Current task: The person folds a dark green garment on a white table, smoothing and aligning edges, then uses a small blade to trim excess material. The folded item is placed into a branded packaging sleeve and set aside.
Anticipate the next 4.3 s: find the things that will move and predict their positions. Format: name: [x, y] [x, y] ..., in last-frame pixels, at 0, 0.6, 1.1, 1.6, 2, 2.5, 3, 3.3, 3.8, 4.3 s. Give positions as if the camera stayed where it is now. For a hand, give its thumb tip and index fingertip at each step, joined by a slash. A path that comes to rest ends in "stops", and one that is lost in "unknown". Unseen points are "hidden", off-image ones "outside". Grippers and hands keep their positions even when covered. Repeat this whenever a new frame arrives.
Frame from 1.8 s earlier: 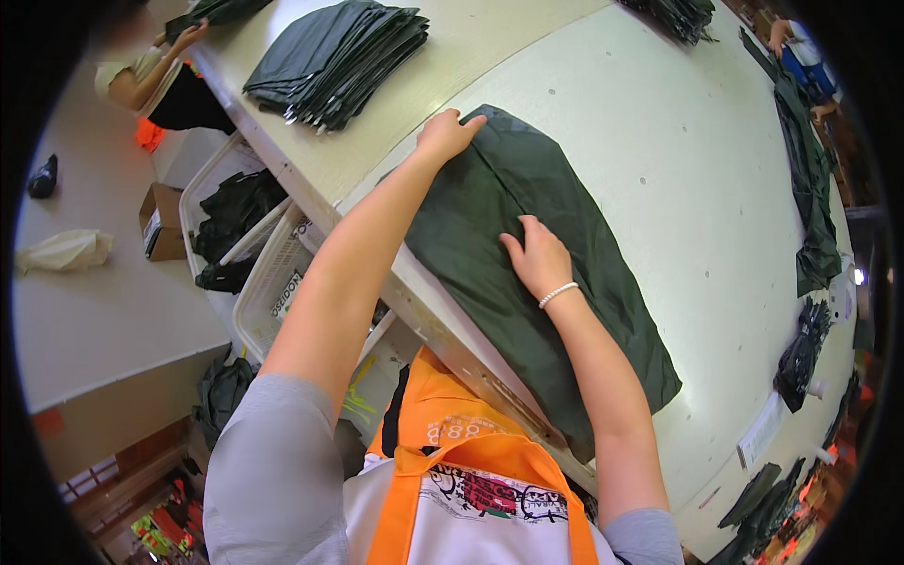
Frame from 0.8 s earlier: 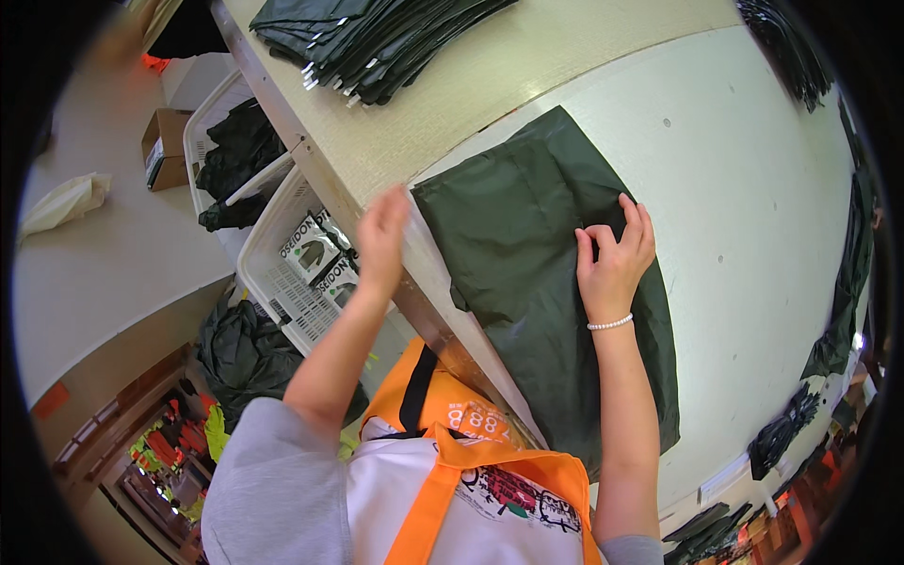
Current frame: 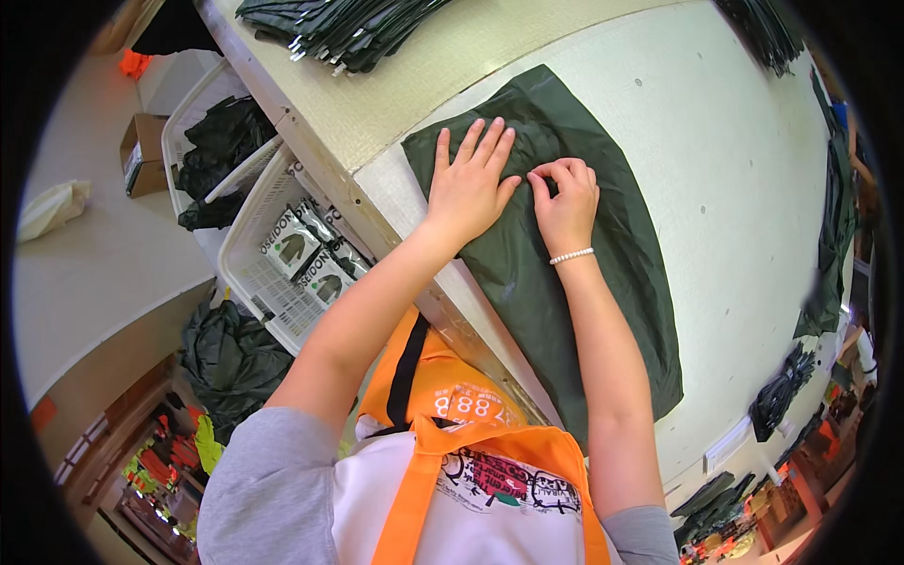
dark green garment: [558, 247] [597, 315] [615, 381] [587, 369] [618, 361] [624, 360] [619, 349] [620, 349] [622, 359] [632, 359]
small thread snips: [673, 492] [673, 492] [673, 492] [662, 490] [692, 473] [613, 330] [636, 351] [642, 372] [616, 337] [639, 382]
left hand: [515, 182]/[509, 135] [547, 258]/[552, 210] [546, 292]/[568, 254] [508, 239]/[482, 195] [574, 241]/[560, 240] [590, 252]/[583, 264] [587, 249]/[580, 264] [586, 248]/[577, 264] [588, 246]/[579, 261] [608, 308]/[621, 295]
right hand: [535, 179]/[542, 171] [623, 398]/[652, 380] [674, 472]/[679, 472] [661, 490]/[661, 489] [691, 479]/[692, 471] [598, 314]/[608, 311] [626, 338]/[632, 341] [641, 358]/[637, 360] [607, 333]/[617, 331] [634, 360]/[633, 365]

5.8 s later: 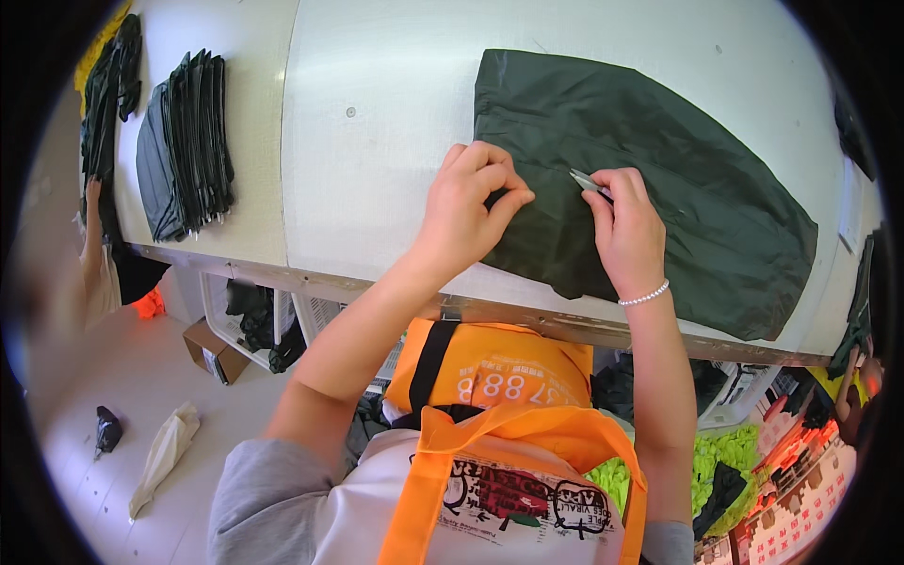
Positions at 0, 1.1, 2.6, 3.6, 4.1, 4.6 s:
small thread snips: [593, 185] [594, 178] [594, 160] [552, 166] [590, 154] [625, 144]
left hand: [528, 189]/[520, 182] [395, 341]/[385, 331] [478, 132]/[495, 140] [482, 130]/[504, 136] [479, 130]/[498, 139] [472, 134]/[491, 142]
right hand: [591, 192]/[601, 185] [571, 175]/[576, 165] [577, 153]/[582, 149] [542, 176]/[559, 162] [562, 157]/[575, 141] [594, 132]/[604, 136]

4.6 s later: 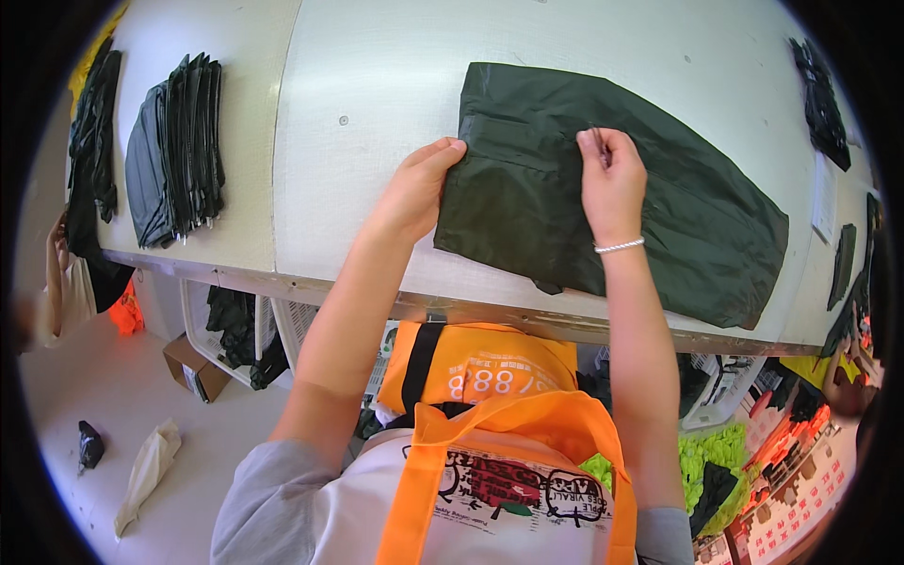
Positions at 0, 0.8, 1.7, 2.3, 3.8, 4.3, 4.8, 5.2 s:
dark green garment: [605, 195] [612, 194] [611, 190] [607, 202] [591, 192] [626, 230] [612, 240] [593, 226]
small thread snips: [600, 147] [764, 218] [785, 268] [785, 268] [785, 268] [783, 256] [749, 198] [545, 202]
left hand: [462, 140]/[478, 148] [602, 223]/[604, 173] [635, 277]/[621, 240] [404, 148]/[392, 155] [465, 110]/[466, 114] [439, 189]/[445, 190] [477, 172]/[479, 167] [487, 174]/[495, 156]
right hand: [572, 138]/[581, 142] [756, 218]/[769, 210] [727, 240]/[731, 200] [556, 133]/[563, 119] [540, 114]/[544, 115] [779, 252]/[786, 250] [735, 207]/[739, 192] [537, 210]/[544, 189]

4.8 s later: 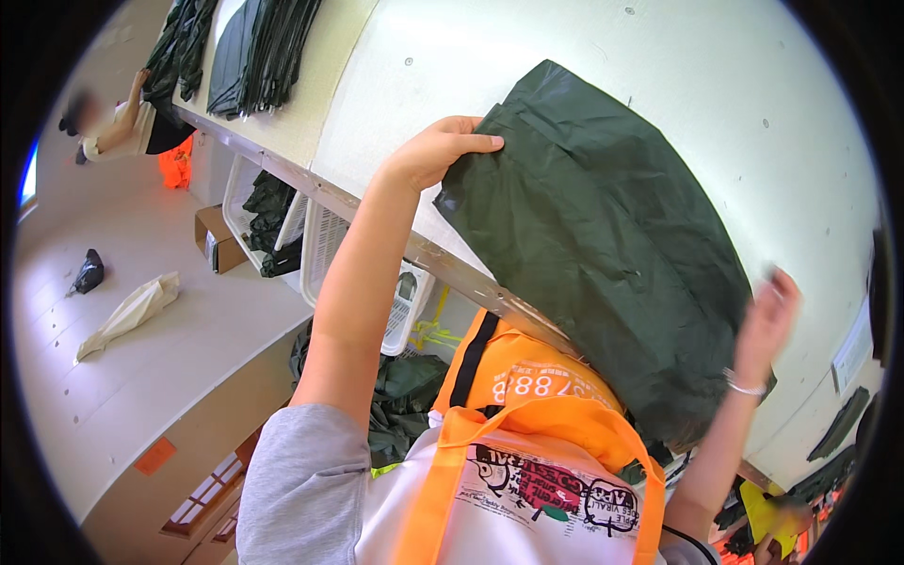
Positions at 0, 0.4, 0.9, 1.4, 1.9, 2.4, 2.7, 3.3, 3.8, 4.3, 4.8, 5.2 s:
dark green garment: [607, 254] [588, 231] [578, 220] [569, 215] [562, 214] [565, 217] [565, 221] [561, 222] [563, 216] [574, 225] stops
small thread snips: [773, 280] [539, 183] [542, 177] [564, 145] [529, 145] [623, 98] [509, 159] [493, 150] [608, 107] [566, 152] [523, 168] [585, 158]
left hand: [498, 141]/[508, 140] [503, 144]/[524, 134] [498, 140]/[520, 131] [497, 146]/[518, 123] [485, 160]/[507, 113] [486, 142]/[499, 105] [486, 139]/[498, 103] [482, 149]/[495, 101] [485, 153]/[492, 101] [495, 153]/[502, 103] [496, 149]/[507, 104] [492, 148]/[508, 109]
right hand: [759, 288]/[770, 275] [538, 193]/[551, 176] [537, 183]/[551, 168] [562, 145]/[567, 153] [533, 141]/[540, 145] [634, 111]/[647, 115] [526, 171]/[543, 157] [502, 155]/[505, 142] [628, 115]/[626, 119] [557, 153]/[567, 156] [531, 181]/[546, 169] [581, 156]/[591, 155]

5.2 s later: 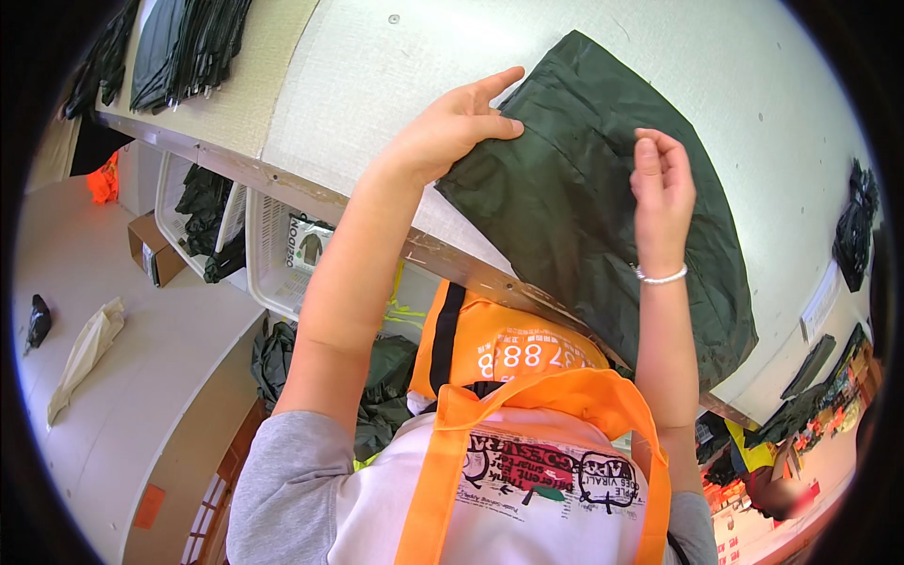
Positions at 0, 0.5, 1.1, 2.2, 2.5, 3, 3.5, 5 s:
small thread snips: [658, 162] [595, 157] [583, 158] [587, 152] [586, 140] [620, 140] [588, 167] [676, 77]
left hand: [519, 127]/[526, 80] [523, 128]/[530, 80] [526, 121]/[513, 70] [523, 120]/[516, 71] [527, 121]/[518, 73] [541, 137]/[537, 73] [543, 138]/[543, 79] [467, 96]/[449, 45]
right hand: [623, 146]/[627, 144] [585, 165]/[593, 160] [574, 163]/[584, 157] [575, 154]/[586, 145] [577, 145]/[582, 142] [603, 149]/[617, 140] [576, 174]/[594, 167] [662, 83]/[679, 67]

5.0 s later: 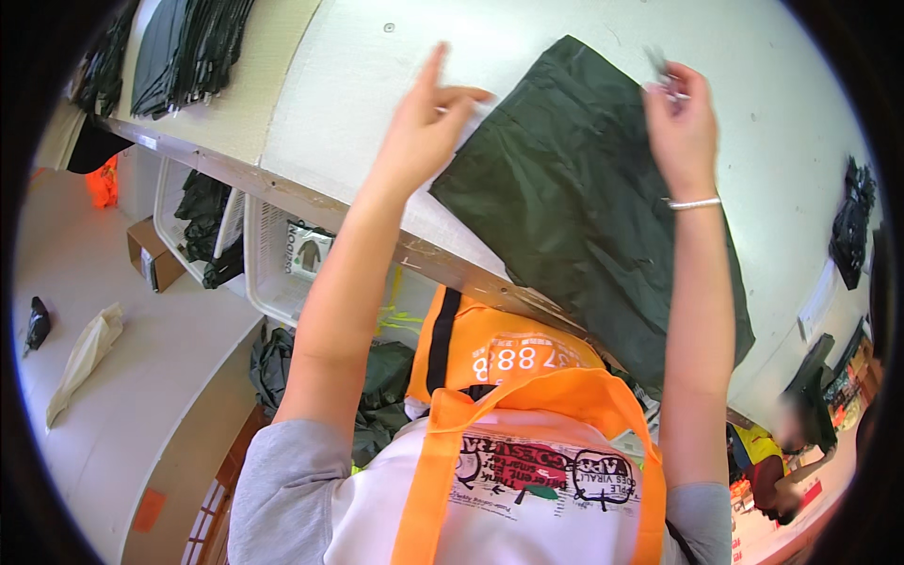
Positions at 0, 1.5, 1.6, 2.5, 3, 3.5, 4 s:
dark green garment: [593, 212] [625, 254] [628, 256] [628, 254] [663, 282] [639, 268] [621, 254]
small thread snips: [667, 81] [763, 176] stops
left hand: [460, 104]/[442, 52] [494, 211]/[456, 201] [498, 210]/[457, 197] [529, 257]/[465, 222] [580, 256]/[545, 202] [504, 228]/[488, 204] [489, 203]/[487, 213]
right hand: [654, 87]/[671, 71] [653, 143]/[661, 139] [651, 145]/[657, 139] [643, 115]/[624, 89] [693, 171]/[667, 124] [626, 109]/[629, 95] [625, 93]/[637, 110]

